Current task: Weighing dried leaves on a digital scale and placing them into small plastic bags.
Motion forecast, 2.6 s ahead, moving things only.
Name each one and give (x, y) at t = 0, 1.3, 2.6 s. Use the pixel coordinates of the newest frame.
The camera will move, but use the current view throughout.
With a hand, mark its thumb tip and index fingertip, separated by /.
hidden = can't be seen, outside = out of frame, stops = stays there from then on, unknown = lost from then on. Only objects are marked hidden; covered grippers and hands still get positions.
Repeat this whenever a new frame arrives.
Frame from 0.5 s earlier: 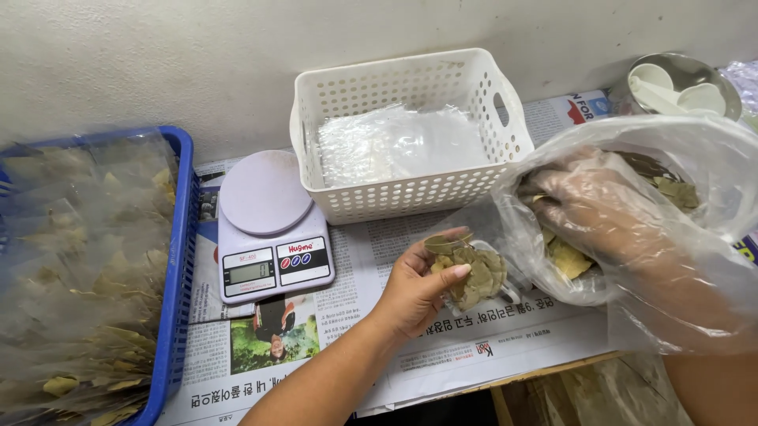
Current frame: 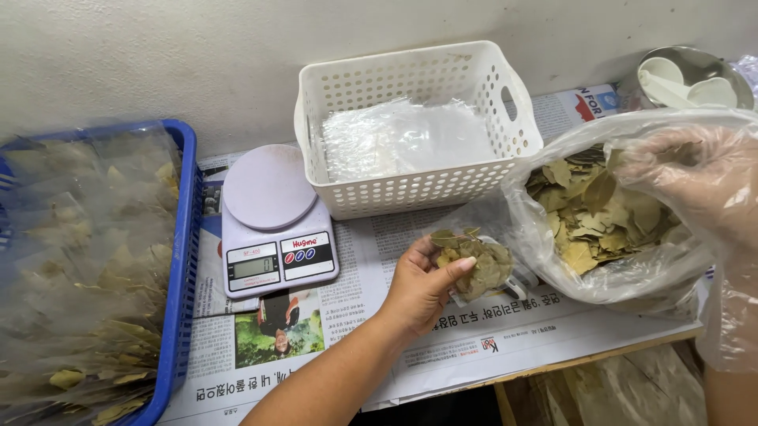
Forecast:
pinch of dried bay leaves: (618, 160) (539, 197) (475, 222)
left hand: (470, 264)/(457, 240) (465, 260)/(452, 234) (461, 256)/(452, 223)
right hand: (617, 170)/(630, 160) (518, 192)/(533, 183) (500, 206)/(487, 197)

